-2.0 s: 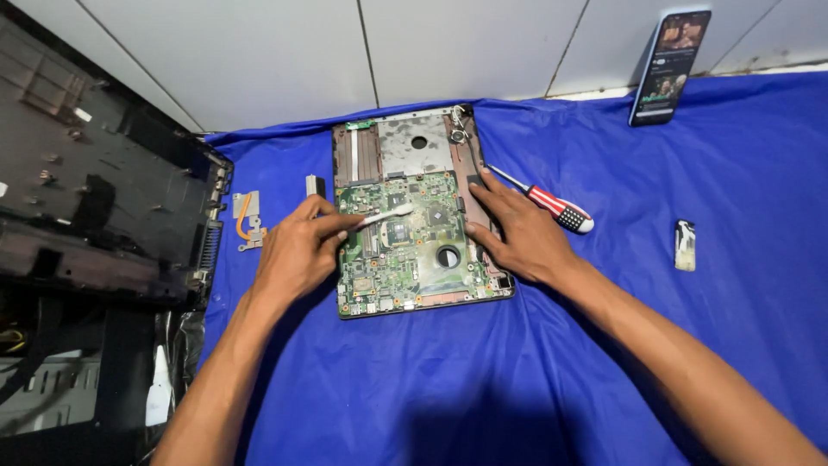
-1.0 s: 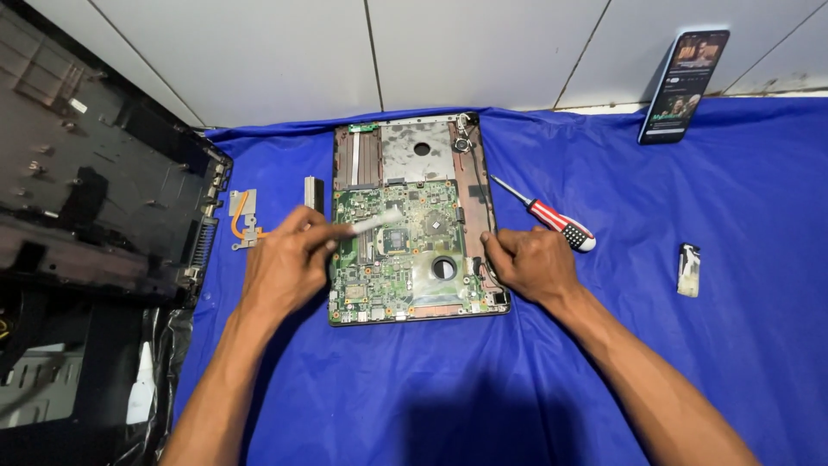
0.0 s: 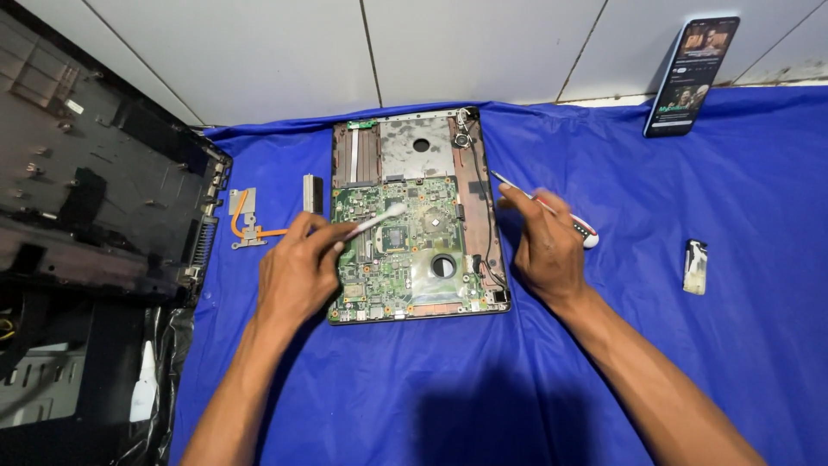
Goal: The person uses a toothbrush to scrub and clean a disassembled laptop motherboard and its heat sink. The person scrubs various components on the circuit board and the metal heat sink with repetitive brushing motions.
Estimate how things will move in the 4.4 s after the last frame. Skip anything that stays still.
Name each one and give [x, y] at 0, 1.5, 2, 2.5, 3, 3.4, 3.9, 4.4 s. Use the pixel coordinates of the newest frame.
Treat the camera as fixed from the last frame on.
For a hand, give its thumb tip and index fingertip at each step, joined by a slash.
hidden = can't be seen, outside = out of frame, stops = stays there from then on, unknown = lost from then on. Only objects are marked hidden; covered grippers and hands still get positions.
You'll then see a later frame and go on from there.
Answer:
white and pink toothbrush: [365, 225] [364, 233] [409, 222] [416, 207] [407, 188] [386, 196] [333, 195] [339, 205]
left hand: [335, 246]/[354, 234] [335, 247]/[344, 243] [385, 235]/[386, 232] [393, 222]/[396, 220] [383, 203]/[388, 200] [361, 209]/[368, 207] [306, 212]/[309, 206] [312, 220]/[313, 214]
right hand: [525, 209]/[501, 186] [528, 203]/[502, 179] [531, 204]/[501, 177] [498, 212]/[507, 172] [517, 206]/[512, 167] [512, 204]/[530, 158] [509, 209]/[495, 175] [515, 203]/[523, 154]

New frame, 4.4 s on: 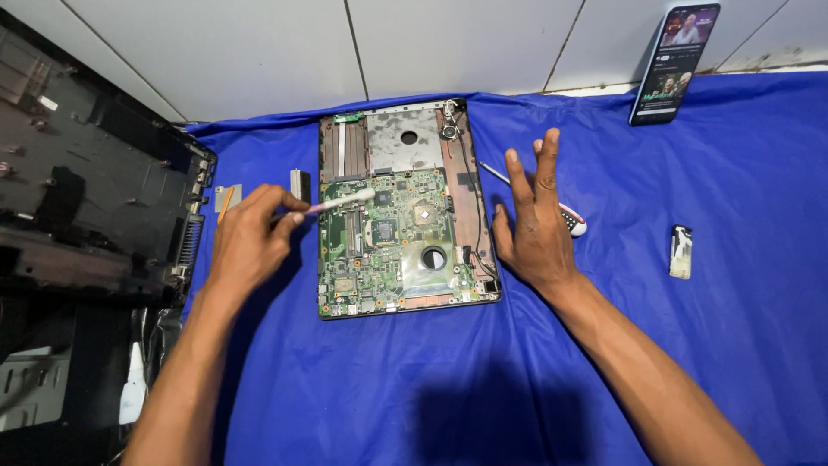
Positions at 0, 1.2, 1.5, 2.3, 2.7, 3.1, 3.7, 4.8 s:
white and pink toothbrush: [327, 205] [313, 200] [324, 211] [289, 216] [310, 209] [309, 198] [397, 183] [379, 182]
left hand: [300, 221]/[301, 215] [288, 218]/[289, 211] [297, 224]/[298, 219] [260, 233]/[264, 222] [284, 224]/[287, 214] [283, 209]/[286, 203] [369, 193]/[373, 185] [358, 207]/[363, 191]
right hand: [505, 199]/[511, 149] [475, 216]/[475, 183] [474, 213]/[473, 182] [475, 214]/[474, 183] [475, 213]/[474, 183] [475, 216]/[474, 185] [477, 214]/[475, 183] [483, 211]/[478, 181]

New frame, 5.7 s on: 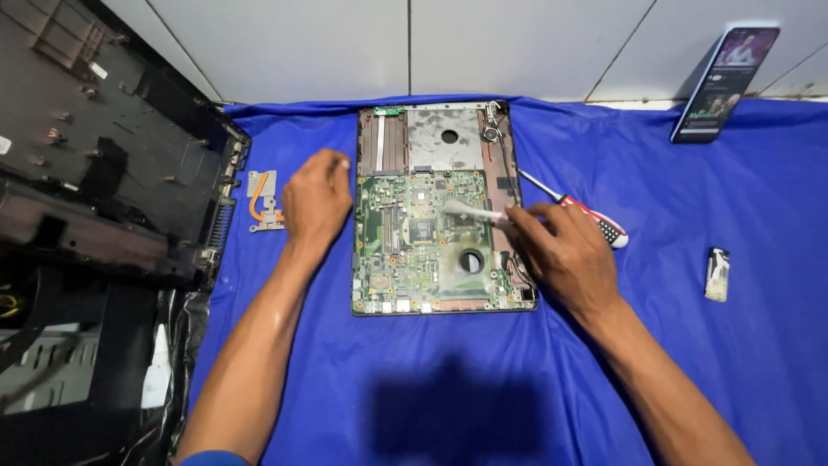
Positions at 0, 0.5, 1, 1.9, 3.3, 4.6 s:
white and pink toothbrush: [492, 215] [477, 212] [468, 207] [520, 196] [530, 212] [526, 218]
left hand: [345, 168]/[346, 167] [353, 168]/[354, 164] [351, 169]/[339, 150] [350, 170]/[334, 147] stops
right hand: [512, 227]/[510, 213] [497, 212]/[492, 206] [484, 203]/[483, 201] [547, 206]/[546, 200] [574, 198]/[586, 226] [567, 202]/[581, 224]

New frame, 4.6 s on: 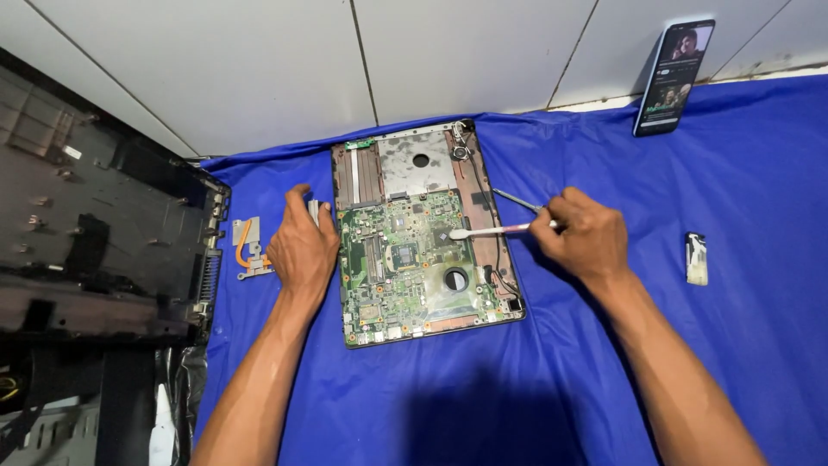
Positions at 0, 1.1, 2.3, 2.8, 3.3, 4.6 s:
white and pink toothbrush: [505, 230] [509, 221] [491, 228] [490, 213] stops
right hand: [541, 210]/[558, 230] [547, 211]/[563, 239] [521, 215]/[541, 241] [511, 217]/[544, 237] [503, 221]/[534, 242] [511, 221]/[515, 223]

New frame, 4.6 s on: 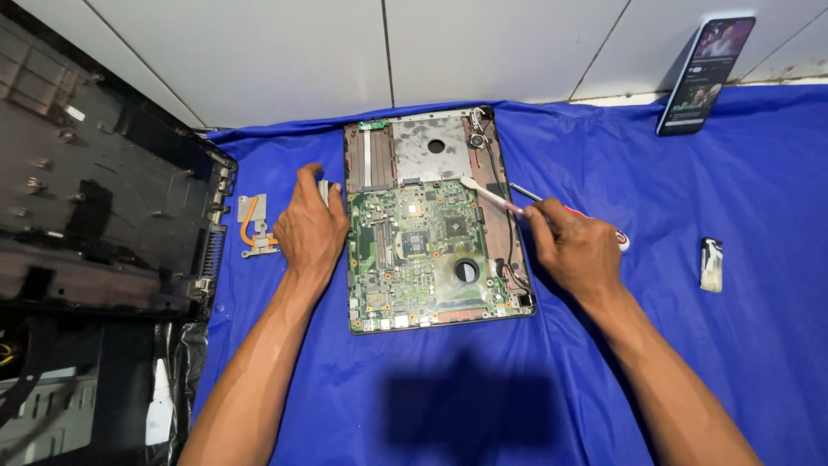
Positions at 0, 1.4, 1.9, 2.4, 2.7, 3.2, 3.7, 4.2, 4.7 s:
white and pink toothbrush: [505, 203] [501, 221] [510, 229] [511, 232] [528, 222] [525, 230] [497, 238] [467, 236] [482, 252]
right hand: [530, 212]/[533, 214] [533, 214]/[550, 224] [552, 207]/[564, 228] [552, 214]/[565, 232] [569, 206]/[583, 227] [564, 209]/[575, 230] [527, 218]/[549, 243] [490, 238]/[490, 220] [498, 300]/[485, 272]

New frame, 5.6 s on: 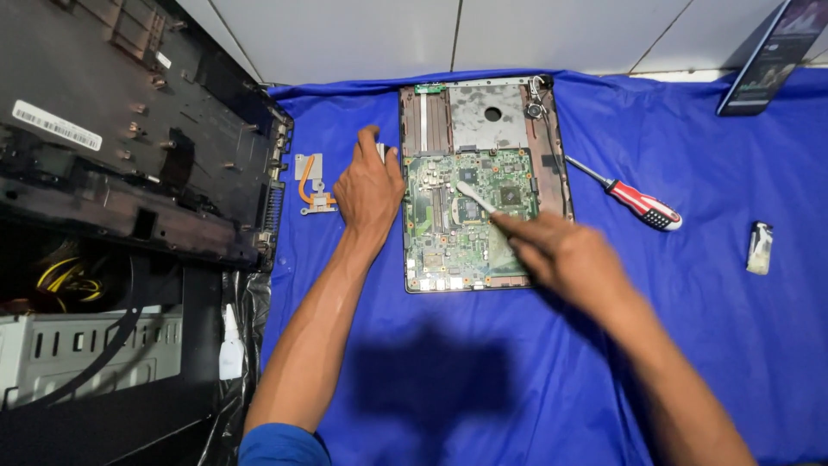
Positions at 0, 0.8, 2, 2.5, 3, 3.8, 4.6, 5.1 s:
white and pink toothbrush: [490, 210] [508, 193] [440, 232] [468, 196] [506, 201] [515, 221] [546, 204] [537, 201]
right hand: [515, 243]/[497, 221] [549, 206]/[524, 195] [454, 291]/[440, 244] [502, 196]/[493, 189] [533, 197]/[530, 193] [548, 222]/[535, 222] [580, 203]/[569, 203] [568, 206]/[557, 202]

